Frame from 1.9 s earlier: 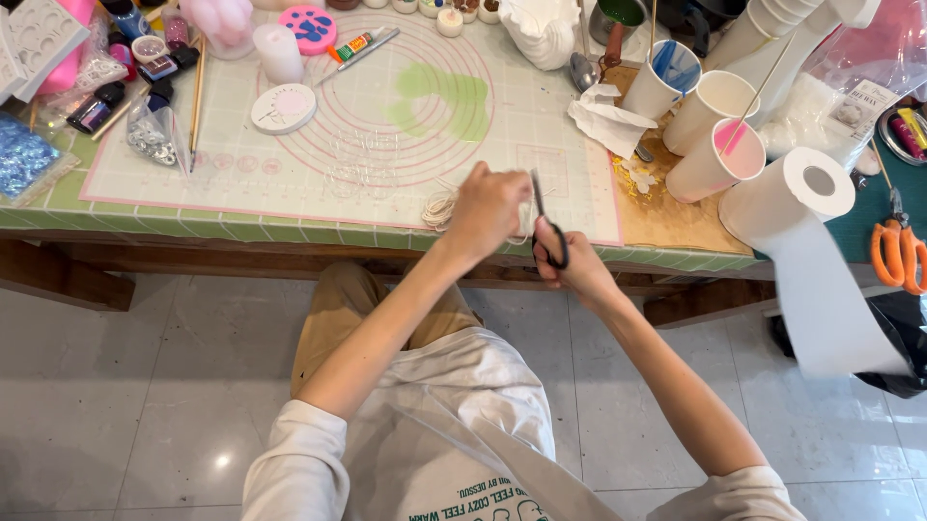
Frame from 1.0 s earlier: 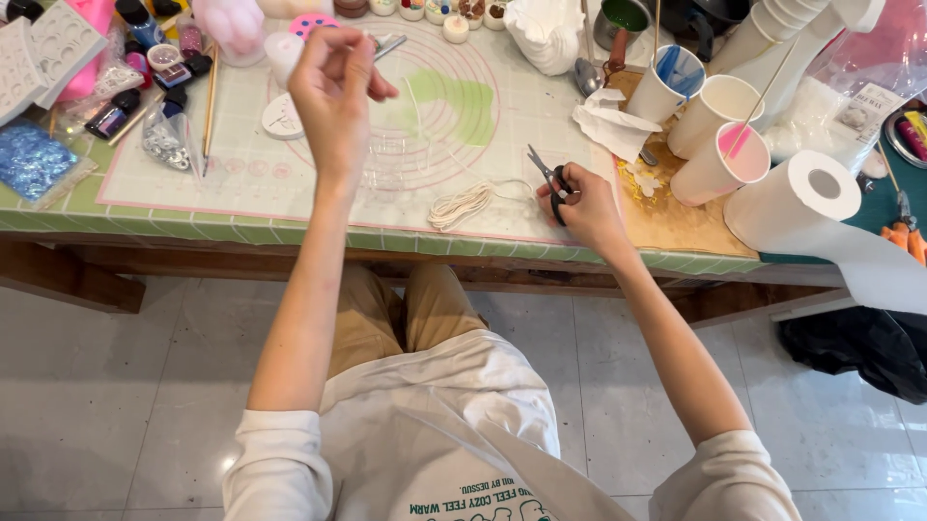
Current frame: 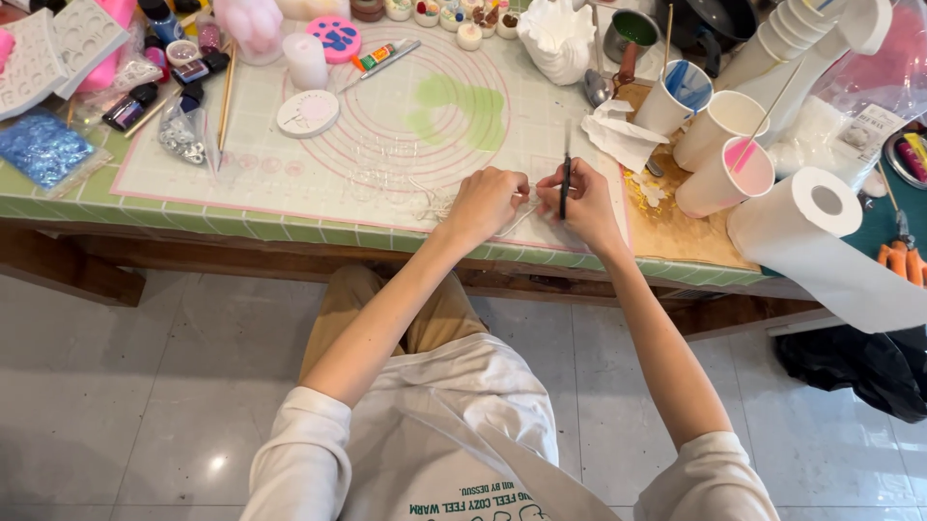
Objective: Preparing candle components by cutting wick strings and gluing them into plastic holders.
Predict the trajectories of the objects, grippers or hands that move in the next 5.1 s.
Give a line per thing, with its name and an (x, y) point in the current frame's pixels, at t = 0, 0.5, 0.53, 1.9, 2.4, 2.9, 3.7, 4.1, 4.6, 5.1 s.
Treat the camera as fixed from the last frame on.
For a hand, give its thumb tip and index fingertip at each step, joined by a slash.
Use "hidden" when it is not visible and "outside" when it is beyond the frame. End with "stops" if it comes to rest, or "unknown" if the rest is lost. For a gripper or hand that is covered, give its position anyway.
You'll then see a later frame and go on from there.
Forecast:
black-handled scissors: (565, 174) (589, 146) (586, 142) (564, 147) (558, 149) (558, 149) (552, 201) (542, 192) stops
bundle of white wick string: (439, 211) (501, 210) (502, 208) (508, 202) (494, 191) (488, 187) (480, 195) (509, 226) stops
short piece of white wick: hidden hidden hidden (530, 164) (514, 163) (518, 164) (511, 158) (531, 161) (535, 160) hidden
left hand: (520, 197)/(524, 195) (509, 165)/(521, 169) (509, 161)/(518, 163) (517, 170)/(529, 137) (497, 164)/(493, 164) (496, 162)/(495, 161) (504, 138)/(499, 139) (525, 164)/(524, 162) (518, 163)/(516, 164) (515, 162)/(516, 163)
right hand: (542, 192)/(556, 185) (560, 164)/(575, 160) (557, 160)/(572, 156) (535, 178)/(557, 169) (539, 169)/(554, 164) (539, 167)/(553, 165) (541, 197)/(543, 233) (531, 185)/(533, 226) (524, 201)/(545, 241) (526, 196)/(548, 237)

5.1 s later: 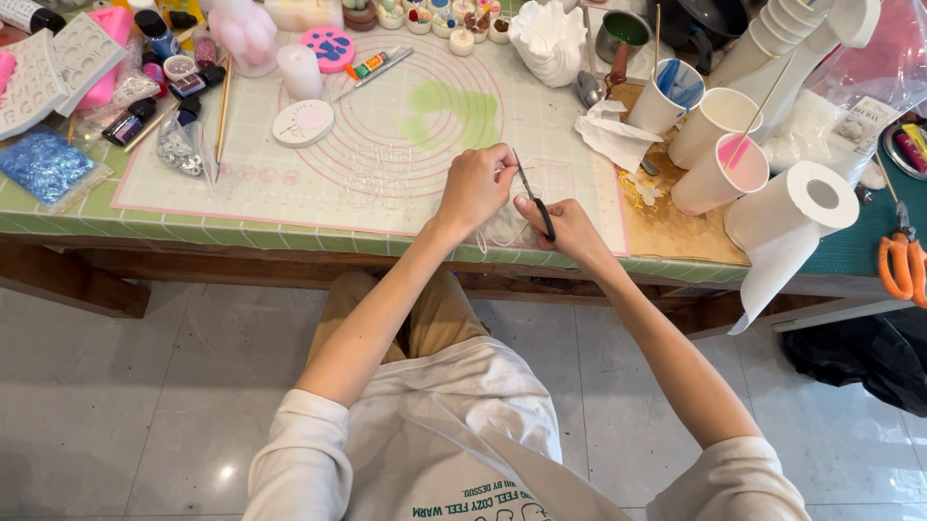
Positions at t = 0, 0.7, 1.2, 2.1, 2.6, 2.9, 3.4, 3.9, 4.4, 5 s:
black-handled scissors: (536, 201) (535, 199) (546, 189) (597, 152) (566, 192) (531, 212) stops
bundle of white wick string: (492, 232) (491, 232) (492, 227) (493, 214) (491, 201) (484, 211) (486, 225) (481, 221) (484, 229) (485, 235)
left hand: (511, 167)/(512, 167) (512, 172)/(510, 175) (510, 159)/(517, 155) (511, 175)/(506, 174) (488, 170)/(488, 169) (494, 159)/(494, 157) (510, 178)/(507, 180) stops
right hand: (523, 200)/(547, 240) (521, 195)/(549, 240) (531, 190)/(532, 221) (557, 163)/(555, 170) (564, 174)/(550, 224) (528, 197)/(527, 255) (520, 193)/(531, 246) (511, 216)/(546, 251) (520, 205)/(542, 247) (523, 199)/(544, 245)

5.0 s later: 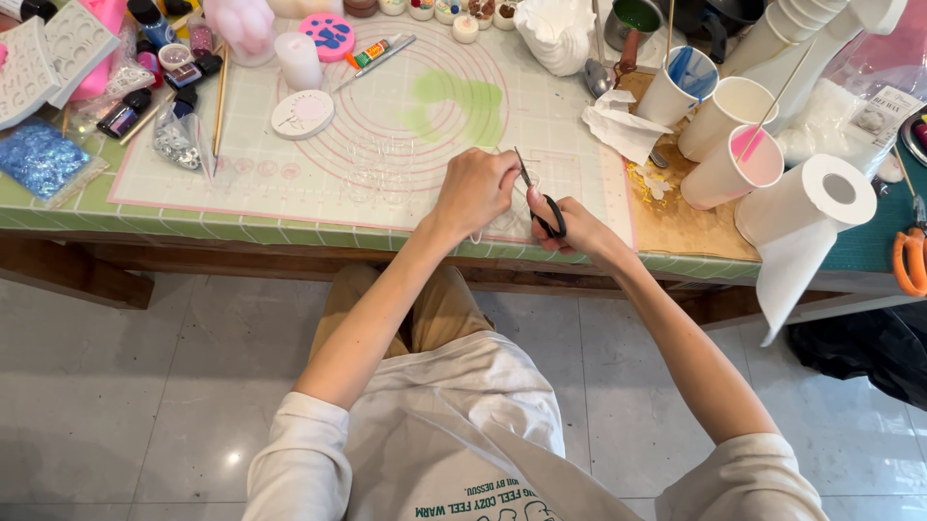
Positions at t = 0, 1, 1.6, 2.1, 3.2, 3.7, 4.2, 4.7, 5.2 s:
black-handled scissors: (537, 200) (541, 196) (547, 171) (564, 172) (537, 98) (491, 99) (433, 92) (495, 33) outside
bundle of white wick string: (490, 229) (497, 225) (479, 202) (466, 191) outside outside outside hidden hidden
left hand: (513, 170)/(513, 172) (523, 173)/(515, 177) (490, 231)/(477, 187) (464, 206)/(466, 184) outside outside outside outside unknown
right hand: (528, 192)/(550, 239) (531, 188)/(550, 236) (529, 197)/(542, 190) (546, 198)/(553, 194) (534, 117)/(540, 112) (496, 117)/(501, 115) (440, 107)/(442, 94) (487, 59)/(495, 42) outside/(583, 12)

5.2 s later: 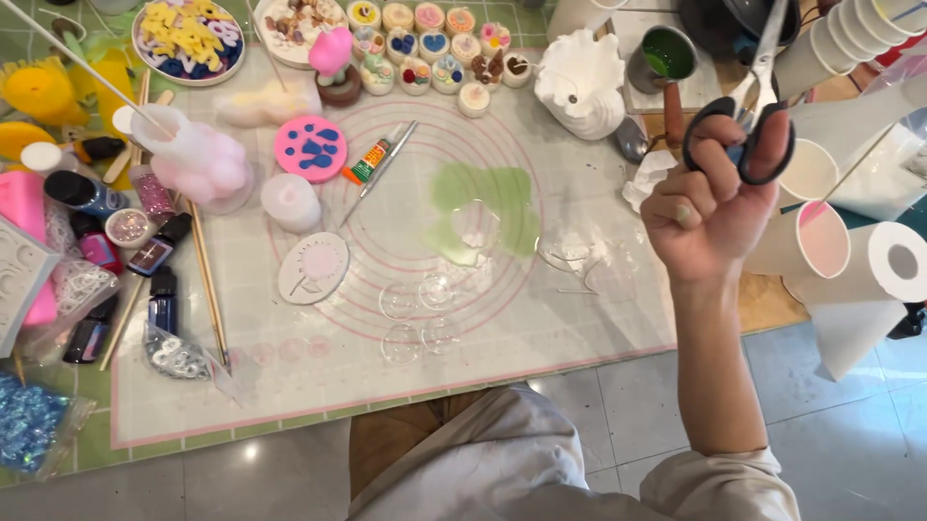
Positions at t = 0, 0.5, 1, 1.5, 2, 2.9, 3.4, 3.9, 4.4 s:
black-handled scissors: (750, 109) (843, 169) (846, 206) (843, 199) (797, 200) (772, 199) (655, 208) (703, 214) (684, 244)
crumpled white tissue: (647, 177) (647, 177) (647, 177) (675, 188) (639, 200) (591, 198) (542, 197) (577, 216) (576, 242)
right hand: (790, 118)/(748, 160) (868, 179)/(798, 218) (863, 218)/(804, 234) (852, 213)/(798, 221) (814, 207)/(766, 216) (795, 205)/(746, 220) (680, 213)/(630, 238) (728, 223)/(685, 243) (712, 242)/(676, 263)

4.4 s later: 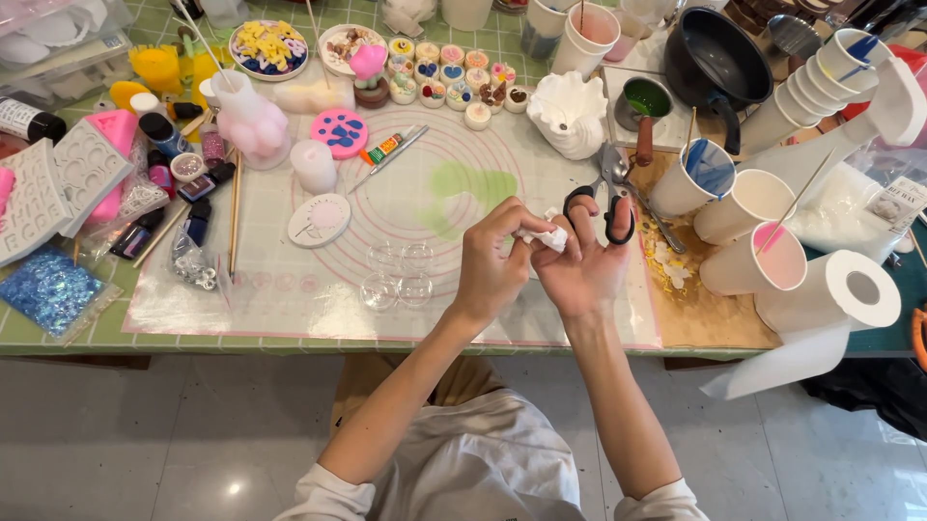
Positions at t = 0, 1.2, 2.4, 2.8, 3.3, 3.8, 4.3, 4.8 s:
black-handled scissors: (605, 200) (636, 200) (651, 202) (668, 212) (682, 207) (674, 163) (657, 171) (666, 179)
crumpled white tissue: (547, 234) (566, 241) (558, 244) (556, 217) hidden hidden hidden hidden
clear plastic measuring jug: (645, 9) (645, 9) (645, 9) (645, 9) (645, 9) (645, 9) outside outside
left hand: (529, 236)/(545, 230) (550, 245)/(572, 227) (554, 245)/(570, 232) (569, 223)/(573, 217) (615, 96)/(618, 94) outside (665, 12)/(650, 23) outside
right hand: (630, 201)/(598, 215) (660, 204)/(626, 220) (676, 209)/(636, 224) (684, 218)/(644, 232) (682, 210)/(651, 202) (666, 161)/(650, 150) (652, 169)/(632, 176) (659, 177)/(643, 183)

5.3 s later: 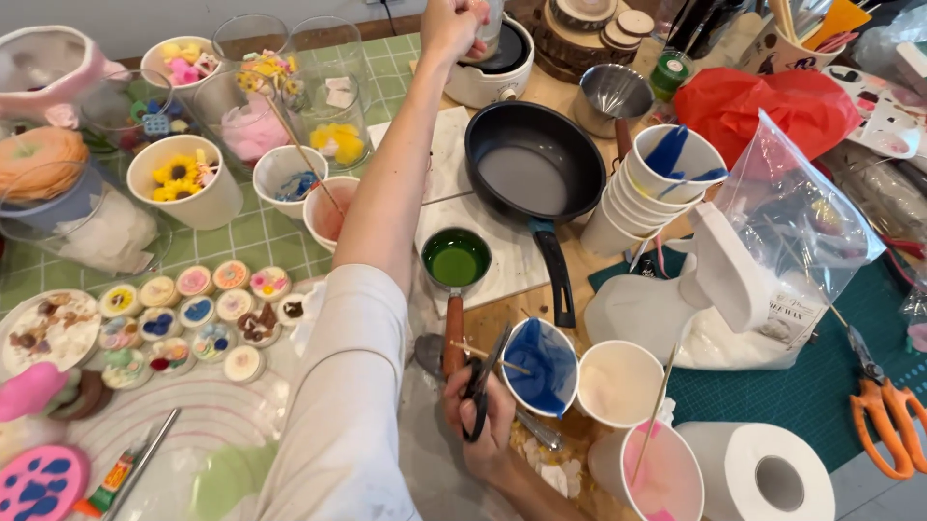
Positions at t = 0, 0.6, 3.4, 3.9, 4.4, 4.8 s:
black-handled scissors: (482, 385) (480, 396) hidden (460, 396) (476, 392) (494, 409)
left hand: (483, 7)/(484, 20) (471, 12)/(463, 30) (497, 108)/(502, 102) unknown

